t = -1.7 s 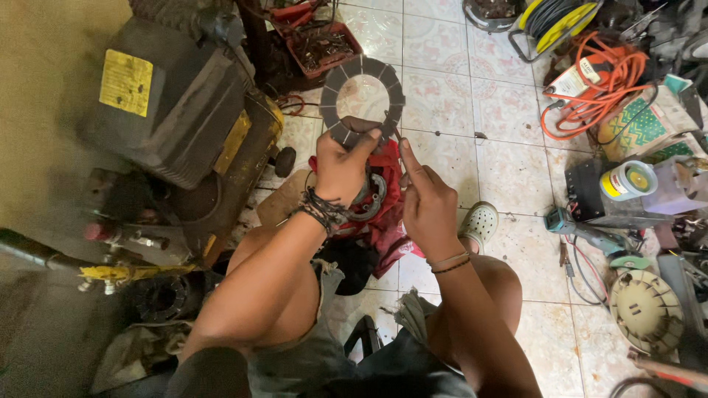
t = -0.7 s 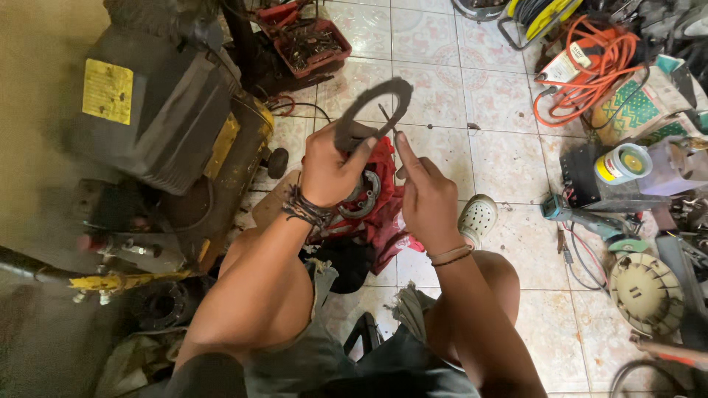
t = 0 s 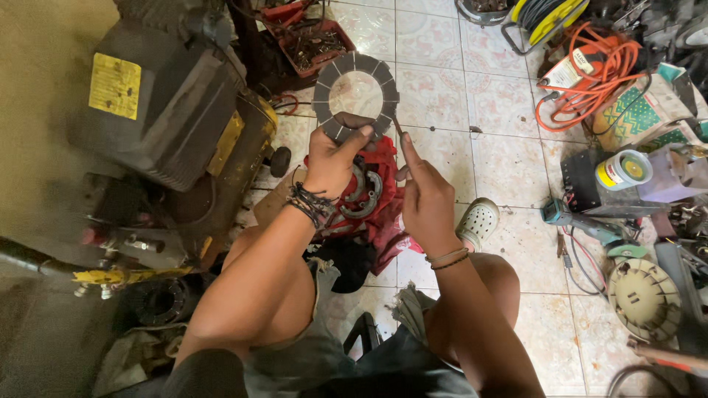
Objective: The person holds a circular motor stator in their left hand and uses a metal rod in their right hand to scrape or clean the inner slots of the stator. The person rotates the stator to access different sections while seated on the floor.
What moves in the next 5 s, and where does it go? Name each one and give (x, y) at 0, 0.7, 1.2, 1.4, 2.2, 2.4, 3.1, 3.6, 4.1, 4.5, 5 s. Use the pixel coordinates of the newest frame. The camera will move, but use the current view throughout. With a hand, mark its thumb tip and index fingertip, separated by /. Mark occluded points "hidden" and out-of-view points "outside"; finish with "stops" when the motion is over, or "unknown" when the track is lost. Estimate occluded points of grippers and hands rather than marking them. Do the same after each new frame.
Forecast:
dark segmented ring plate: (356, 98) (371, 110) (365, 108) (356, 101) (339, 88) (337, 87) (347, 96) (341, 94) (353, 99) (360, 105) (336, 92)
thin metal hacksaw blade: (399, 130) (396, 128) (394, 128) (391, 131) (391, 137) (390, 136) (390, 135) (389, 134) (391, 133) (392, 131) (384, 134)
left hand: (371, 129)/(372, 122) (382, 139)/(382, 134) (376, 135)/(378, 132) (368, 129)/(370, 126) (354, 118)/(355, 114) (353, 118)/(352, 113) (361, 123)/(362, 119) (355, 122)/(359, 120) (366, 128)/(369, 126) (372, 134)/(374, 131) (354, 119)/(356, 116)
right hand: (416, 177)/(406, 139) (414, 175)/(403, 138) (410, 176)/(399, 138) (409, 178)/(396, 139) (413, 183)/(397, 146) (413, 182)/(396, 146) (412, 183)/(395, 145) (413, 180)/(395, 144) (413, 180)/(395, 143) (414, 178)/(397, 139) (410, 180)/(391, 143)

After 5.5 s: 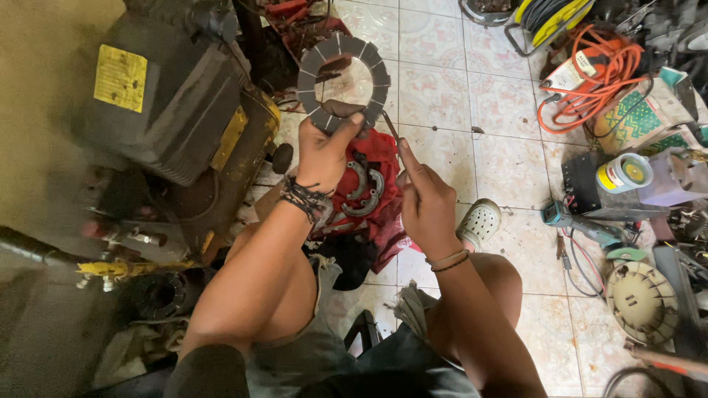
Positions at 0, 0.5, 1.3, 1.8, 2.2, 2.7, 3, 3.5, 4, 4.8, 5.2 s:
dark segmented ring plate: (344, 83) (343, 84) (338, 83) (339, 82) (354, 88) (356, 90) (370, 103) (362, 97) (349, 97) (363, 118) (363, 117)
thin metal hacksaw blade: (395, 134) (393, 135) (389, 133) (418, 136) (421, 133) (410, 133) (410, 134) (411, 135) (426, 141) (410, 143) (410, 143)
left hand: (361, 116)/(361, 112) (359, 114)/(360, 111) (355, 113)/(357, 111) (356, 113)/(357, 111) (369, 124)/(368, 118) (366, 125)/(368, 121) (374, 136)/(377, 133) (367, 132)/(370, 127) (354, 131)/(354, 127) (361, 145)/(364, 143) (360, 147)/(359, 144)
right hand: (416, 182)/(402, 145) (415, 182)/(399, 145) (416, 182)/(398, 145) (427, 173)/(422, 137) (429, 171)/(427, 137) (431, 176)/(416, 142) (433, 178)/(414, 143) (435, 180)/(416, 144) (437, 174)/(430, 140) (439, 184)/(417, 151) (441, 183)/(417, 152)

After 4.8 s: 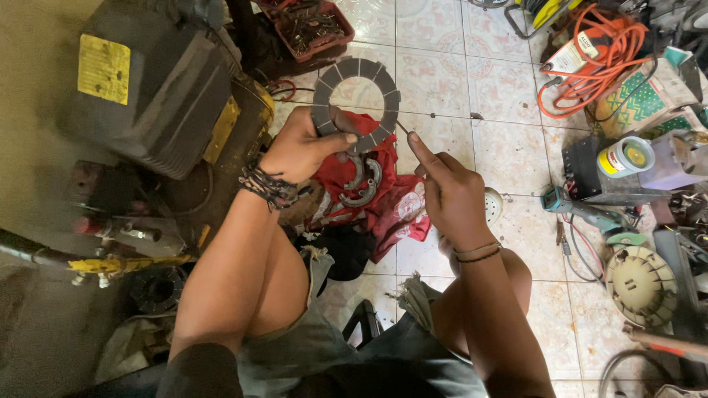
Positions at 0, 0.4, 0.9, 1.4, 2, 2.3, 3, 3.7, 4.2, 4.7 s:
dark segmented ring plate: (356, 105) (356, 105) (343, 102) (370, 144) (368, 138) (350, 113) (334, 102) (314, 101) (348, 106) (338, 101)
thin metal hacksaw blade: (405, 130) (405, 130) (423, 137) (410, 170) (417, 146) (421, 143) (417, 138) (384, 145) (407, 123) (402, 112)
left hand: (355, 133)/(358, 131) (354, 136)/(353, 133) (342, 133)/(342, 128) (379, 167)/(362, 168) (339, 134)/(345, 126) (332, 123)/(339, 113) (310, 118)/(318, 117) (288, 125)/(297, 121) (358, 134)/(355, 113) (364, 123)/(361, 108)
right hand: (436, 172)/(412, 139) (438, 172)/(413, 140) (438, 173)/(426, 137) (402, 157)/(414, 116) (403, 132)/(406, 86) (418, 118)/(432, 76) (434, 102)/(455, 79) (374, 127)/(391, 82) (393, 124)/(428, 82) (387, 119)/(421, 81)

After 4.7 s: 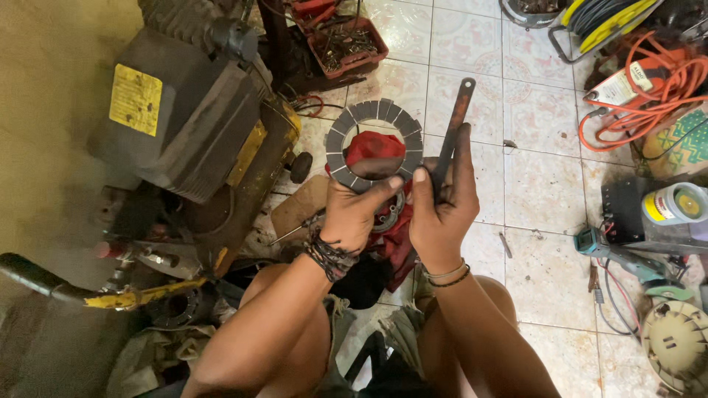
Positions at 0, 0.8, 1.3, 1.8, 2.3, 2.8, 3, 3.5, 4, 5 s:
dark segmented ring plate: (374, 146) (329, 127) (323, 121) (318, 120) (319, 121) (311, 118) stops
thin metal hacksaw blade: (442, 164) (393, 161) (388, 157) (365, 154) (359, 146) stops
left hand: (400, 171)/(397, 154) (364, 156)/(362, 141) (358, 153)/(358, 139) (351, 149)/(347, 138) (355, 151)/(349, 139) (341, 149)/(337, 142) (342, 146)/(335, 136) (341, 148)/(339, 141) (341, 146)/(330, 136) (344, 147)/(335, 133)
right hand: (425, 169)/(466, 134) (397, 187)/(400, 149) (394, 190)/(393, 150) (386, 189)/(372, 151) (385, 194)/(366, 158) (380, 194)/(360, 157) (382, 196)/(363, 160) stops

